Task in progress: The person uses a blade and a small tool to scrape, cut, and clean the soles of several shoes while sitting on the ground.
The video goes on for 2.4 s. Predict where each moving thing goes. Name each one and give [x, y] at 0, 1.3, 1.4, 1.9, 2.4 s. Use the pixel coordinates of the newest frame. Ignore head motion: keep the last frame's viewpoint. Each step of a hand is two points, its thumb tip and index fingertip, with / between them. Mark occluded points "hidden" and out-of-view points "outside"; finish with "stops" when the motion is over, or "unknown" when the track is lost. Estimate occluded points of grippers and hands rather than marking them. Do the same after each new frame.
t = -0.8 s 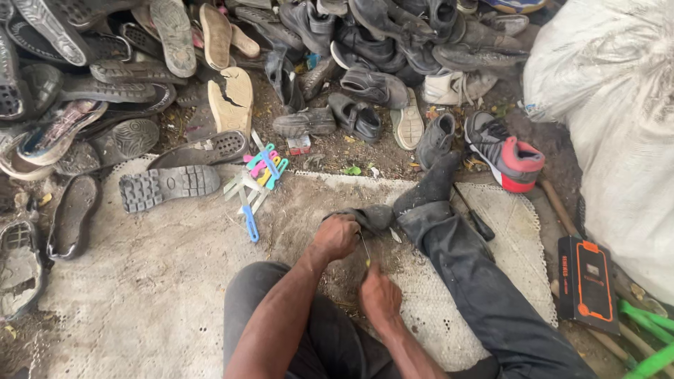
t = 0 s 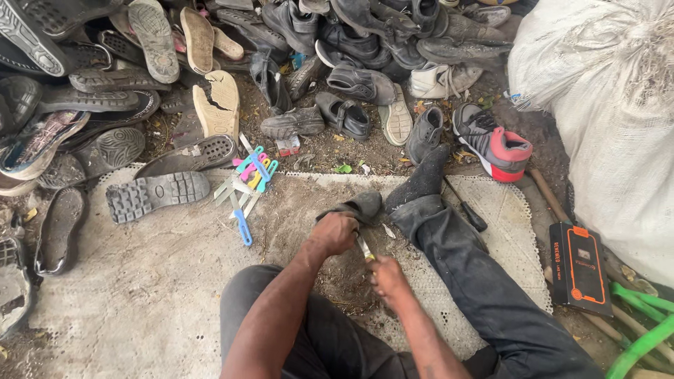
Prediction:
left hand: [351, 233]/[349, 236] [359, 232]/[359, 233] [359, 231]/[362, 231] [363, 231]/[363, 231] [366, 232]/[366, 232]
right hand: [371, 261]/[364, 260] [371, 249]/[367, 253] [372, 246]/[367, 251] [366, 258]/[360, 268] [359, 266]/[356, 272]

